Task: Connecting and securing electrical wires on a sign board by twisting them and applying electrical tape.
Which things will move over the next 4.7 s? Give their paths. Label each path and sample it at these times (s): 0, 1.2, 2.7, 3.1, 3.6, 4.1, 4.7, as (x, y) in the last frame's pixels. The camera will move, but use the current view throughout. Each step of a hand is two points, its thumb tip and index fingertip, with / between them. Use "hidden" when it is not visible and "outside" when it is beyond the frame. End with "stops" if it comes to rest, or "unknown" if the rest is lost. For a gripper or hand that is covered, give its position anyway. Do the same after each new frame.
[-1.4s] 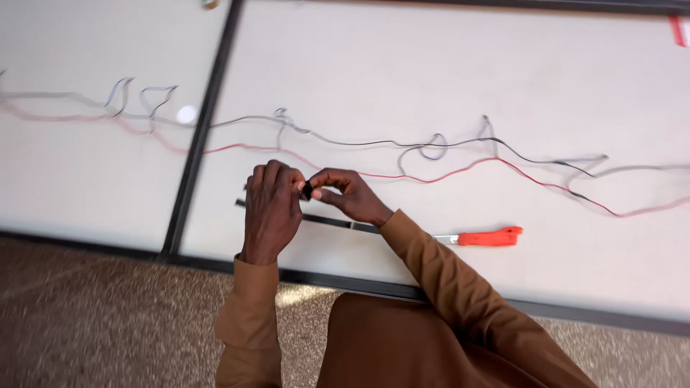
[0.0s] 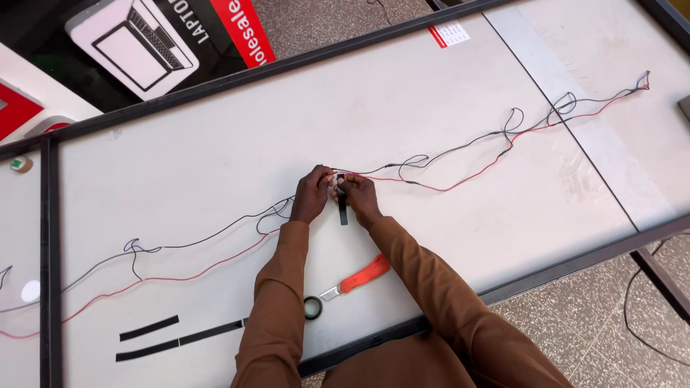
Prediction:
red and black wire harness: (336, 176) (327, 185) (331, 190) (327, 191) (336, 191) (336, 195) (330, 195)
black electrical tape strip: (342, 202) (340, 206) (332, 179) (329, 206) (342, 183) (343, 188) (330, 210)
left hand: (330, 175)/(333, 174) (330, 184)/(338, 183) (320, 193)/(328, 192) (324, 191)/(331, 191) (325, 193)/(335, 190) (324, 196)/(335, 193) (322, 192)/(331, 200)
right hand: (336, 179)/(336, 180) (342, 189)/(334, 200) (331, 203)/(338, 164) (346, 207)/(330, 175) (338, 174)/(342, 176) (343, 167)/(347, 165) (348, 203)/(332, 175)

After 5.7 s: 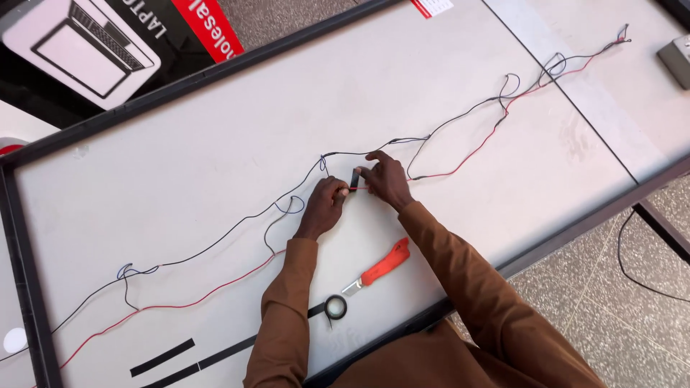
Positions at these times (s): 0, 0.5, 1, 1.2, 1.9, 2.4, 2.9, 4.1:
black electrical tape strip: (355, 179) (340, 206) (354, 176) (355, 175) (352, 198) (342, 178) (346, 199) (343, 196)
left hand: (346, 190)/(349, 189) (336, 188)/(338, 195) (348, 196)/(342, 174) (345, 189)/(349, 186) (346, 195)/(353, 189) (338, 168)/(344, 180) (342, 192)/(345, 185) (334, 195)/(343, 184)
right hand: (358, 171)/(366, 163) (347, 203)/(344, 195) (347, 173)/(347, 174) (350, 176)/(349, 167) (365, 186)/(355, 171) (350, 195)/(346, 189) (352, 191)/(364, 196) (349, 196)/(346, 205)

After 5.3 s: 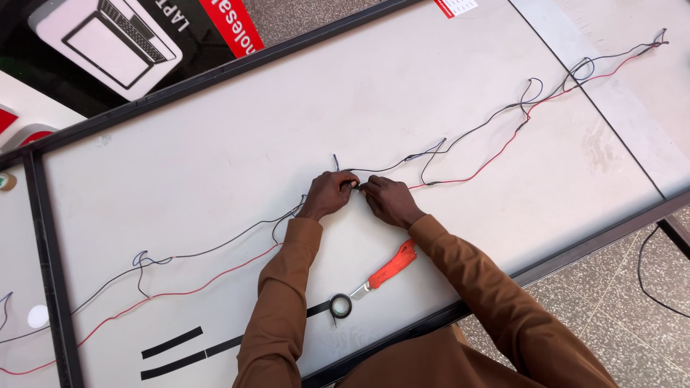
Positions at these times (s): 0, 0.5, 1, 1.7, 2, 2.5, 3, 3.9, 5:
black electrical tape strip: (357, 186) (353, 191) (363, 191) (358, 187) (354, 191) (359, 180) (367, 186) (362, 197) (349, 198)
left hand: (352, 184)/(357, 181) (343, 194)/(352, 186) (351, 190)/(361, 188) (351, 188)/(355, 183) (345, 186)/(356, 187) (352, 185)/(359, 180) (362, 188)/(365, 188) (359, 194)/(360, 194) (359, 199)/(351, 200)
right hand: (368, 194)/(364, 191) (356, 195)/(357, 196) (365, 191)/(366, 198) (365, 187)/(367, 187) (366, 187)/(367, 186) (362, 172)/(364, 182) (370, 179)/(368, 182) (367, 199)/(365, 201) (375, 199)/(372, 197)

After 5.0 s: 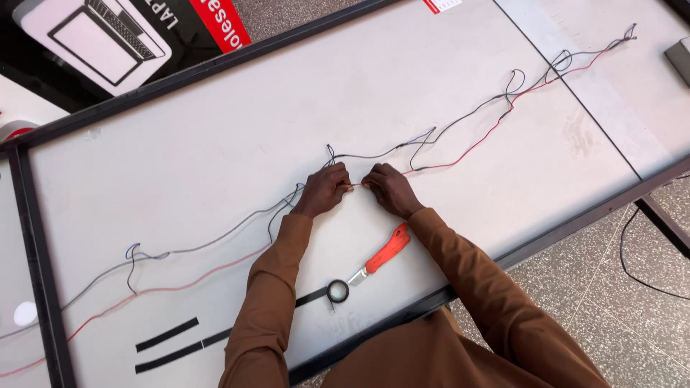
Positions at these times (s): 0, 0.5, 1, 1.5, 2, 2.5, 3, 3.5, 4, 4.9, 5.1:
red and black wire harness: (355, 184) (351, 177) (327, 206) (327, 206) (327, 206) (327, 206) (327, 206) (327, 206) (327, 206) (298, 207) (302, 202)
black electrical tape strip: (343, 185) (346, 192) (327, 186) stops
black electrical tape strip: (217, 337) (217, 337) (217, 337) (217, 337) (250, 328) (253, 325) (232, 339) (176, 380) (311, 299) (298, 235) (305, 222)
left hand: (353, 186)/(345, 187) (345, 188)/(342, 194) (300, 285)/(301, 272) (207, 352)/(207, 344) (251, 325)/(261, 322) (256, 325)/(258, 321) (239, 330)/(236, 335) (184, 358)/(184, 367) (261, 273)/(260, 261) (277, 236)/(270, 226) (271, 228)/(270, 226)
right hand: (369, 186)/(366, 184) (384, 179)/(376, 180) (360, 248)/(347, 236) (290, 316)/(286, 311) (277, 317)/(269, 314) (282, 313)/(278, 311) (264, 319)/(259, 315) (186, 357)/(178, 364) (306, 285)/(307, 288) (295, 216)/(294, 218) (302, 203)/(302, 205)

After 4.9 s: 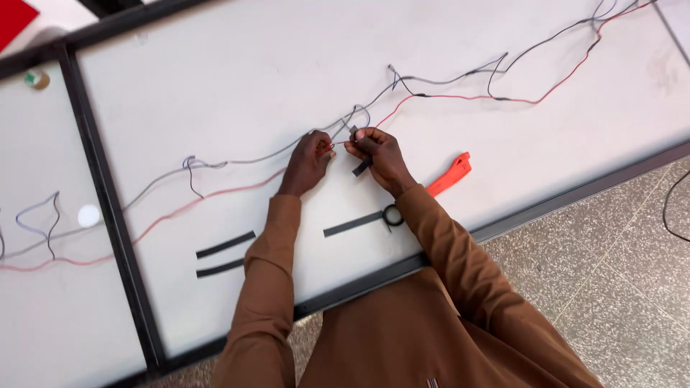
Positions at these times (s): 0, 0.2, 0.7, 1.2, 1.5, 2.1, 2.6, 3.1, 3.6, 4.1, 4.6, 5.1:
red and black wire harness: (333, 144) (337, 140) (346, 143) (350, 144) (351, 143) (355, 149) (356, 142) (353, 144) (349, 128) (347, 129) (349, 137) (352, 143)
black electrical tape strip: (359, 152) (364, 141) (349, 147) (349, 150) (352, 155) (353, 141) (359, 140) (334, 118) (342, 128) (340, 143) (347, 144) (354, 131)
left hand: (335, 154)/(330, 142) (331, 144)/(330, 141) (336, 136)/(339, 132) (338, 140)/(344, 127) (337, 138)/(347, 130) (340, 147)/(345, 147) (342, 147)/(346, 145) (338, 141)/(341, 141) (337, 129)/(338, 139) (334, 121)/(343, 128) (338, 133)/(342, 141) (346, 133)/(355, 136)
right hand: (357, 133)/(355, 135) (363, 121)/(361, 124) (348, 130)/(346, 131) (346, 133)/(343, 134) (347, 140)/(343, 151) (351, 123)/(348, 132) (355, 117)/(346, 133) (360, 148)/(354, 136) (351, 122)/(354, 119) (333, 142)/(331, 136) (356, 128)/(348, 124) (360, 128)/(354, 122)

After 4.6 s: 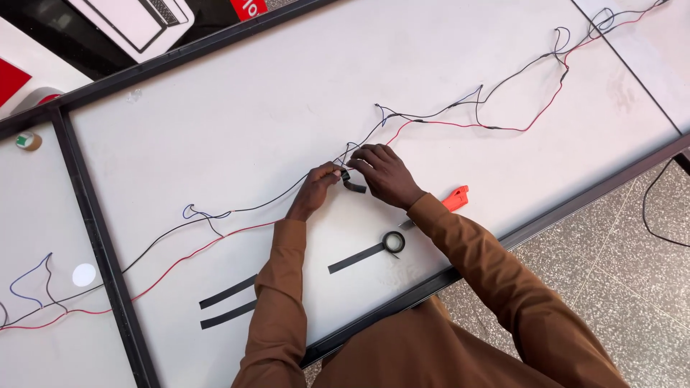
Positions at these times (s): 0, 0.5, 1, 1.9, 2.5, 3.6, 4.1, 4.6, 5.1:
red and black wire harness: (343, 169) (347, 174) (351, 181) (362, 180) (358, 186) (363, 185) (359, 189) (355, 187) (355, 185)
black electrical tape strip: (351, 183) (357, 170) (362, 171) (361, 185) (368, 175) (369, 176) (365, 182) (356, 198) (360, 174)
left hand: (341, 172)/(345, 180) (350, 173)/(358, 174) (357, 181)/(357, 171) (361, 181)/(367, 186) (361, 187)/(354, 189) (358, 186)/(367, 187) (365, 195)/(365, 193) (353, 188)/(345, 197) (355, 189)/(356, 191)
right hand: (358, 167)/(351, 164) (362, 167)/(356, 161) (367, 165)/(361, 166) (365, 175)/(360, 158) (369, 177)/(363, 167) (375, 172)/(367, 166) (361, 178)/(363, 177) (361, 195)/(349, 168) (361, 172)/(360, 172)

